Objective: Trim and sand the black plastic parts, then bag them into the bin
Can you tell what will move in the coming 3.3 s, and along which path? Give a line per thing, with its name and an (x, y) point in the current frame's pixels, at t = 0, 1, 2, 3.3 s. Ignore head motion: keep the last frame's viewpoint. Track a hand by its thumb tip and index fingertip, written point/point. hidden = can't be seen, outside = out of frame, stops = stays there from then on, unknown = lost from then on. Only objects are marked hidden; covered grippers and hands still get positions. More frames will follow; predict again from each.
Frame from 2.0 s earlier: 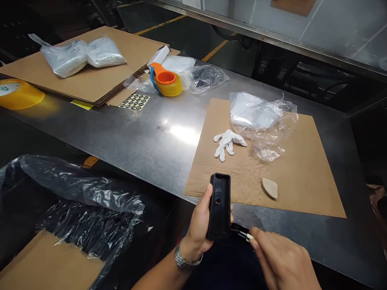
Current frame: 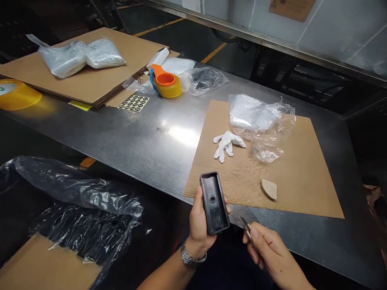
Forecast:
black plastic housing: (214, 203) (221, 205) (224, 208) (222, 194)
left hand: (203, 187)/(224, 189) (212, 187)/(235, 191) (217, 188)/(233, 203) (212, 179)/(232, 183)
right hand: (249, 229)/(243, 249) (249, 233)/(247, 236) (240, 230)/(246, 246) unknown

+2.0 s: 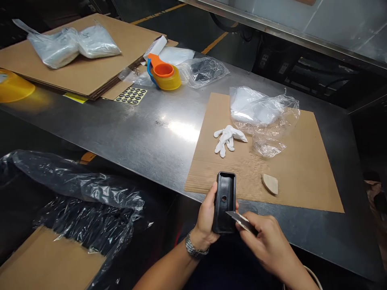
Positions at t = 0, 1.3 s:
black plastic housing: (225, 202) (223, 188)
left hand: (217, 182)/(234, 197) (212, 173)/(233, 178)

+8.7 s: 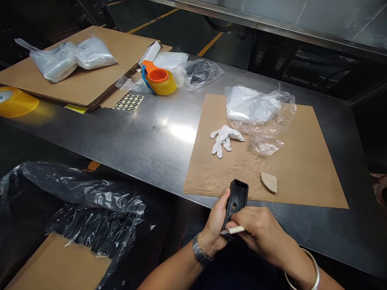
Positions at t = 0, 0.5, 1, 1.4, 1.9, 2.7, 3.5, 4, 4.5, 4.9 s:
black plastic housing: (235, 206) (228, 199) (221, 195) (220, 194) (243, 110) hidden hidden hidden hidden hidden
cream and black utility knife: (237, 230) (251, 236) (244, 247) (253, 222) (273, 128) hidden hidden hidden hidden hidden
left hand: (230, 189)/(237, 201) (216, 182)/(237, 196) (208, 181)/(228, 189) (206, 181)/(229, 188) (222, 123)/(251, 125) (243, 7)/outside (360, 46)/outside (381, 59)/outside unknown
right hand: (230, 222)/(236, 232) (233, 235)/(229, 231) (231, 234)/(230, 248) (238, 216)/(240, 202) (249, 156)/(256, 148) unknown

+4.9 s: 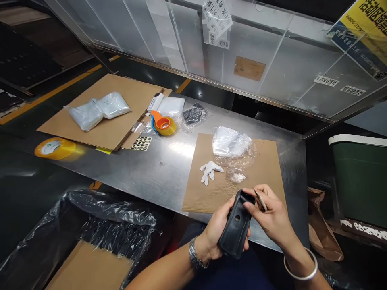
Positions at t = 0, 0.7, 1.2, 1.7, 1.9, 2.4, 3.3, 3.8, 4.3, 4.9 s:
black plastic housing: (236, 224) (243, 232) (246, 217) (244, 211) (242, 202) (224, 186) (222, 173) (222, 173) (222, 173) (222, 183)
cream and black utility knife: (261, 201) (257, 200) (257, 201) (260, 198) (257, 192) (261, 197) (257, 190) stops
small clear plastic bag: hidden hidden hidden hidden hidden hidden (231, 152) (225, 176) (227, 175) (206, 178)
left hand: (233, 198)/(249, 223) (234, 203)/(247, 236) (234, 198)/(245, 215) (234, 194)/(249, 212) (237, 191)/(246, 205) (224, 184)/(222, 182) (227, 165)/(227, 164) (219, 174)/(223, 175) (220, 182)/(218, 186) (203, 182)/(205, 179)
right hand: (247, 203)/(242, 192) (245, 200)/(240, 202) (247, 197)/(243, 190) (251, 190)/(244, 192) (254, 182)/(250, 187) (247, 176)/(246, 172) (229, 165)/(226, 166) (234, 169)/(231, 174) (220, 186)/(224, 188) (224, 189)/(225, 189)

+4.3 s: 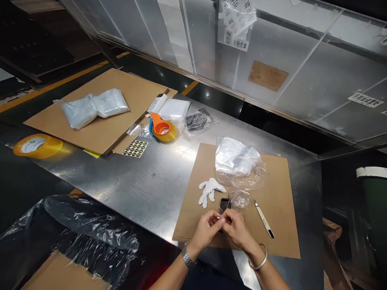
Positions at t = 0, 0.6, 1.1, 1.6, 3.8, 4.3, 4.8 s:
black plastic housing: (225, 209) (223, 217) (222, 221) (216, 235) outside hidden hidden
small clear plastic bag: (230, 205) (203, 202) (204, 209) (210, 216) outside hidden hidden
left hand: (220, 216)/(218, 219) (199, 207)/(203, 203) (199, 211)/(201, 208) (207, 215)/(206, 213) unknown
right hand: (220, 220)/(225, 223) (224, 218)/(226, 218) (228, 225)/(229, 229) (224, 235)/(224, 241) outside outside outside

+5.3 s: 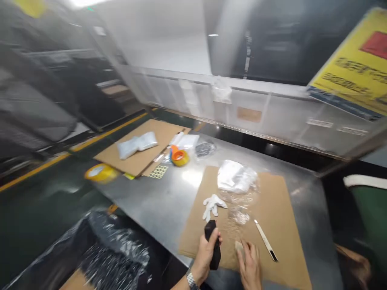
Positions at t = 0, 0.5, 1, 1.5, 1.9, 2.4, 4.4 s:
beige wedge-shaped sanding block: (239, 250) (228, 234) (224, 250) (219, 246) (221, 236) (206, 253) (232, 231)
black plastic housing: (212, 243) (205, 237) (206, 256) (205, 262) (210, 257) (211, 230) (221, 276)
left hand: (218, 228)/(220, 225) (206, 246)/(212, 232) (205, 267)/(215, 250) (195, 235)/(214, 241) (205, 225)/(219, 225) (205, 214)/(212, 207) (212, 249)/(223, 237)
right hand: (236, 254)/(235, 241) (224, 249)/(220, 230) (221, 264)/(213, 239) (216, 264)/(214, 236) (217, 252)/(214, 230) (208, 260)/(200, 237) (227, 258)/(231, 255)

